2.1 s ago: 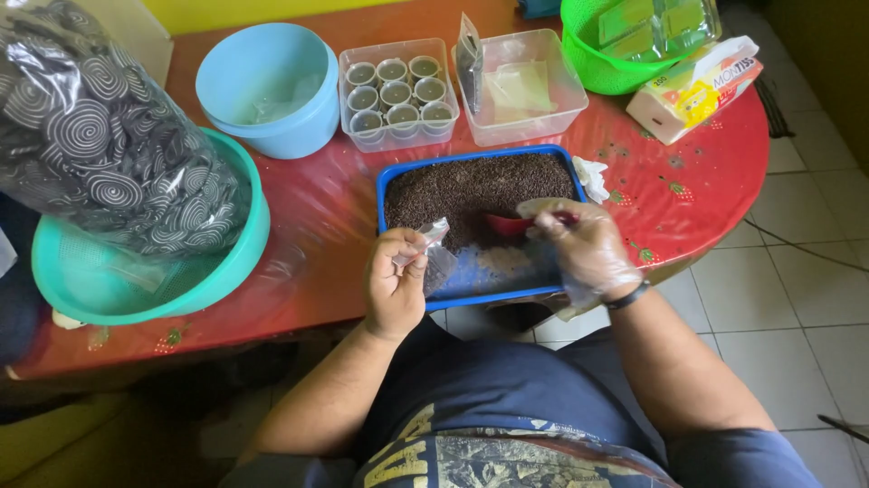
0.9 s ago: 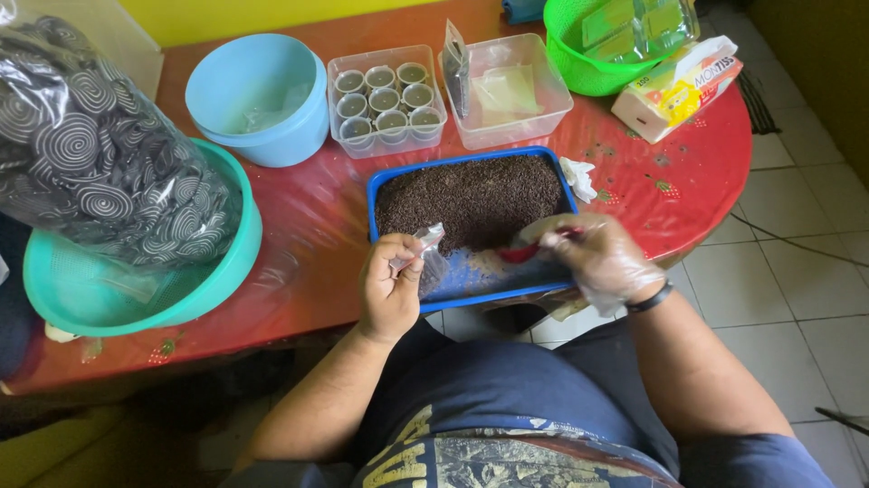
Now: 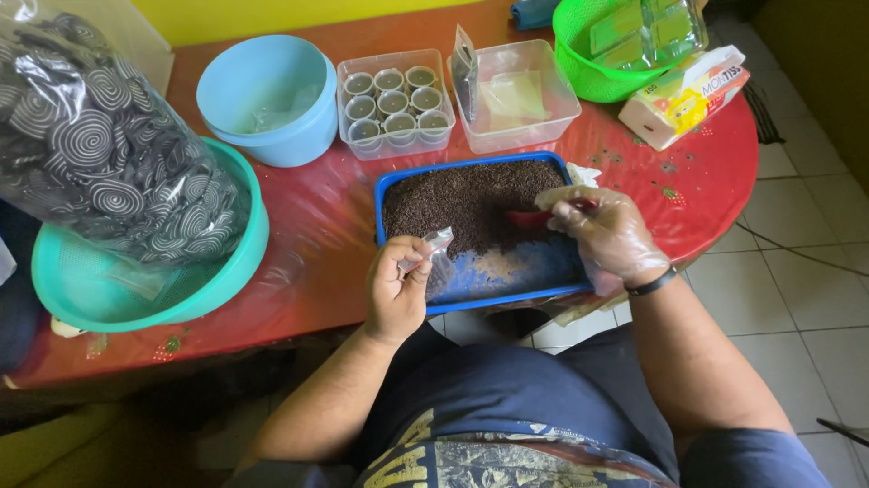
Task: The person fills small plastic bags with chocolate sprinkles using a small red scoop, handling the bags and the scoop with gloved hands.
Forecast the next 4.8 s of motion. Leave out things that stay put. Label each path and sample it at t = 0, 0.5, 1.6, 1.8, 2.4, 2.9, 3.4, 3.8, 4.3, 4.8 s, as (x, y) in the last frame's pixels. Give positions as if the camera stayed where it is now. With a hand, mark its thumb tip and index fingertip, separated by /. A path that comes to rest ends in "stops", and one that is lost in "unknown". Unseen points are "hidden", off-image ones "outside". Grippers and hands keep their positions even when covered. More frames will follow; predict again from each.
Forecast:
small red plastic scoop: (542, 217) (541, 224) (556, 211) (559, 229) (547, 225) (563, 216) (500, 246) (566, 214) (540, 233) (563, 224)
small clear plastic bag: (436, 263) (435, 261) (436, 255) (470, 241) (478, 251) (473, 247) (462, 254) (473, 249) (474, 251) (475, 261)
left hand: (427, 256)/(419, 261) (427, 254)/(419, 260) (429, 249)/(421, 256) (470, 249)/(458, 255) (488, 265)/(473, 262) (484, 260)/(466, 239) (490, 262)/(463, 222) (490, 266)/(464, 227) (495, 273)/(474, 238) (499, 288)/(467, 228)
right hand: (544, 207)/(540, 197) (543, 216)/(538, 206) (567, 204)/(567, 195) (559, 225)/(559, 218) (546, 223)/(543, 216) (578, 214)/(580, 200) (515, 257)/(504, 264) (584, 209)/(594, 204) (537, 227)/(536, 222) (574, 222)/(575, 212)

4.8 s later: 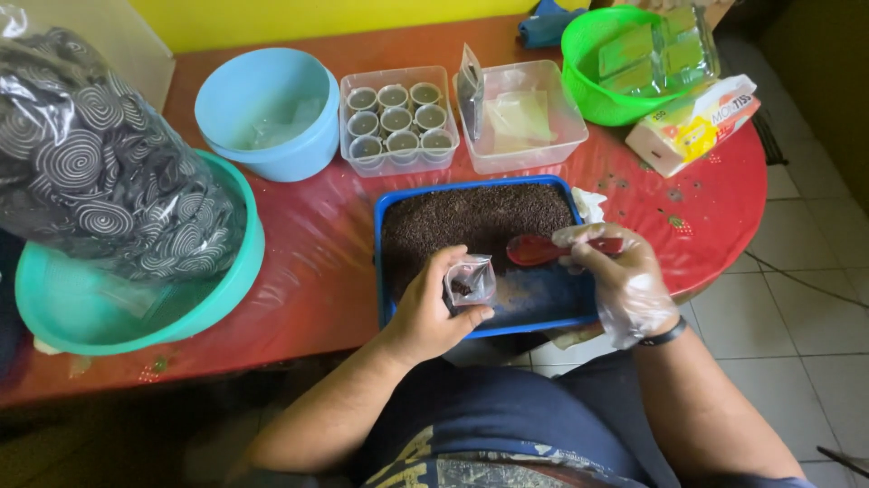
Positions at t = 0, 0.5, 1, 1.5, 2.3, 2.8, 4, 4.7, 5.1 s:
small red plastic scoop: (557, 248) (552, 264) (532, 278) (552, 255) (564, 283) (576, 272) (554, 276) (523, 286) (559, 296)
left hand: (492, 309)/(462, 250) (500, 323)/(469, 255) (500, 325)/(473, 258) (502, 324)/(473, 258) (501, 323)/(474, 254) stops
right hand: (567, 247)/(569, 237) (563, 279)/(560, 273) (532, 280)/(530, 276) (561, 252)/(566, 245) (568, 287)/(569, 282) (581, 270)/(581, 264) (557, 278)/(558, 269) (529, 305)/(535, 305) (562, 292)/(565, 291)

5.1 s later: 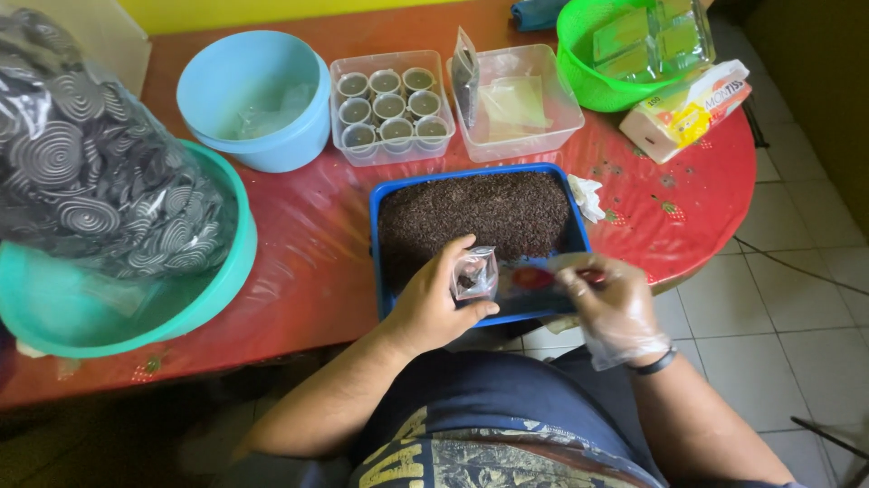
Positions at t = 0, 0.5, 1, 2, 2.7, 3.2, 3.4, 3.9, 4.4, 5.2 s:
small red plastic scoop: (550, 278) (543, 258) (561, 247) (538, 259) (535, 255) (544, 268) (538, 257) (552, 243) (546, 246) (535, 253)
right hand: (553, 274)/(556, 273) (541, 257)/(544, 250) (572, 246)/(573, 241) (538, 255)/(539, 250) (538, 260)/(543, 259) (537, 268)/(540, 263) (535, 254)/(537, 249) (567, 240)/(568, 233) (557, 257)/(558, 250) (534, 250)/(534, 244)

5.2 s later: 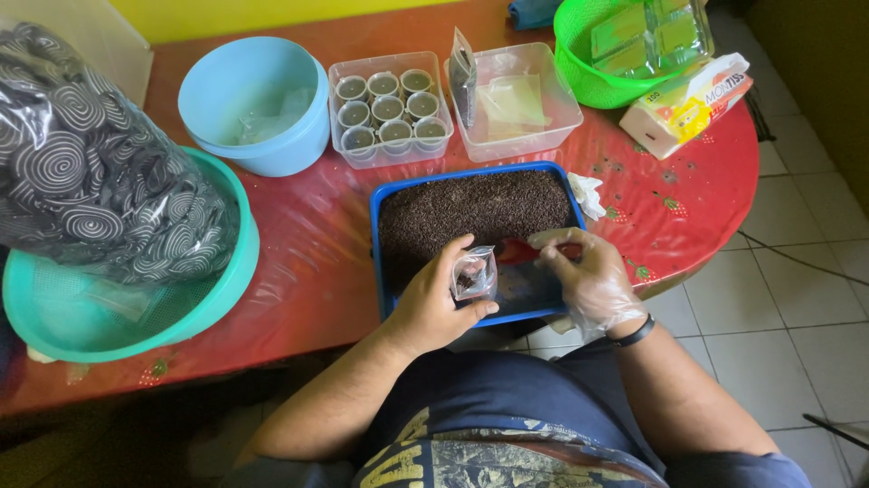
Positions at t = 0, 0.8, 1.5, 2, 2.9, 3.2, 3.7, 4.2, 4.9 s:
small red plastic scoop: (534, 252) (549, 253) (539, 260) (526, 251) (526, 255) (527, 248) (550, 231) (517, 253) (548, 275)
small clear plastic bag: (474, 275) (475, 275) (472, 277) (451, 271) (462, 270) stops
left hand: (496, 307)/(470, 237) (497, 307)/(469, 237) (478, 286)/(472, 241) (449, 266)/(440, 241) (465, 276)/(455, 238) (467, 279)/(456, 237) (472, 282)/(456, 236) stops
right hand: (533, 250)/(533, 243) (552, 248)/(551, 249) (551, 250)/(549, 248) (532, 244)/(532, 238) (530, 241)/(527, 239) (533, 241)/(530, 236) (574, 227)/(567, 218) (539, 269)/(532, 264) (544, 261)/(546, 257)

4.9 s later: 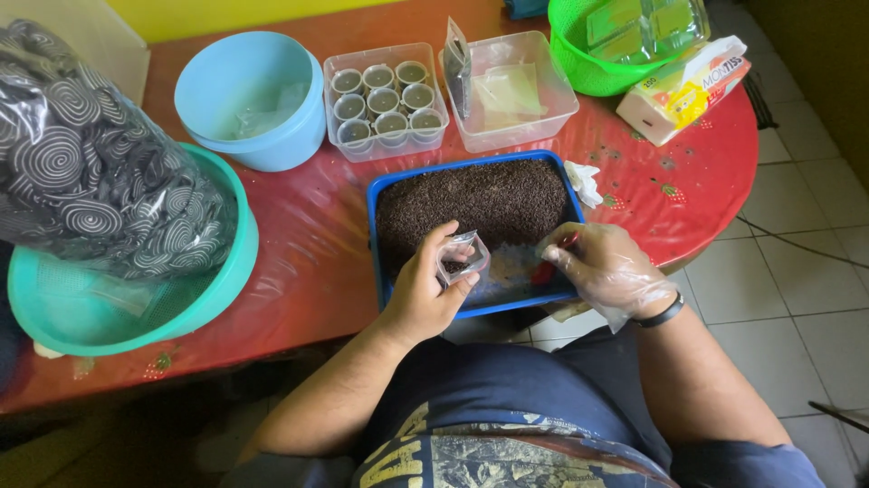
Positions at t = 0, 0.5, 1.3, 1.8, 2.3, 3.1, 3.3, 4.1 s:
small red plastic scoop: (549, 264) (561, 240) (573, 225) (494, 254) (557, 244) (561, 227) (557, 219) (546, 244)
right hand: (545, 251)/(546, 246) (551, 239)/(552, 230) (578, 217)/(581, 213) (503, 260)/(498, 262) (554, 231)/(556, 230) (562, 216)/(557, 212) (563, 208)/(564, 206) (545, 233)/(546, 230)

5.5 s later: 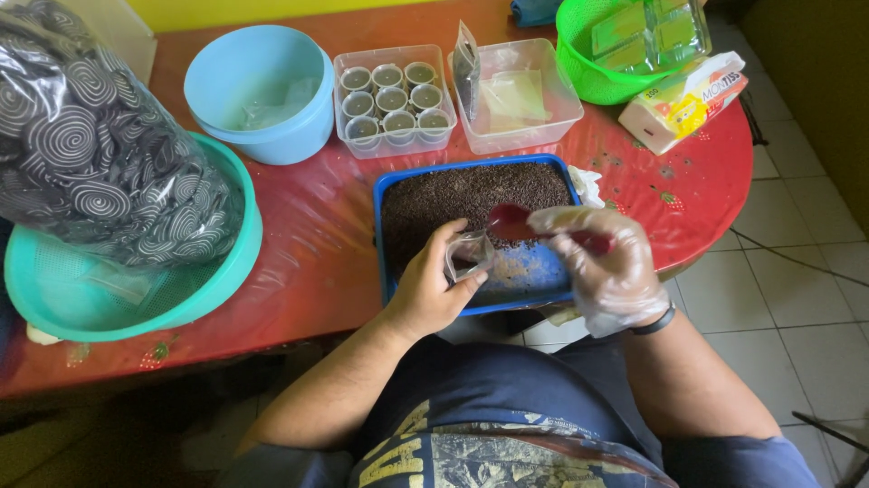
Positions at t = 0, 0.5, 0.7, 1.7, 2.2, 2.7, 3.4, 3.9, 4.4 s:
small red plastic scoop: (539, 229) (541, 240) (540, 237) (511, 243) (558, 252) (557, 240) (554, 250) (540, 263) (576, 262)
right hand: (537, 234)/(536, 226) (537, 236)/(539, 230) (539, 231)/(543, 223) (508, 256)/(511, 250) (553, 249)/(554, 242) (550, 234)/(555, 226) (546, 245)/(549, 237) (540, 259)/(541, 249) (573, 260)/(573, 250)

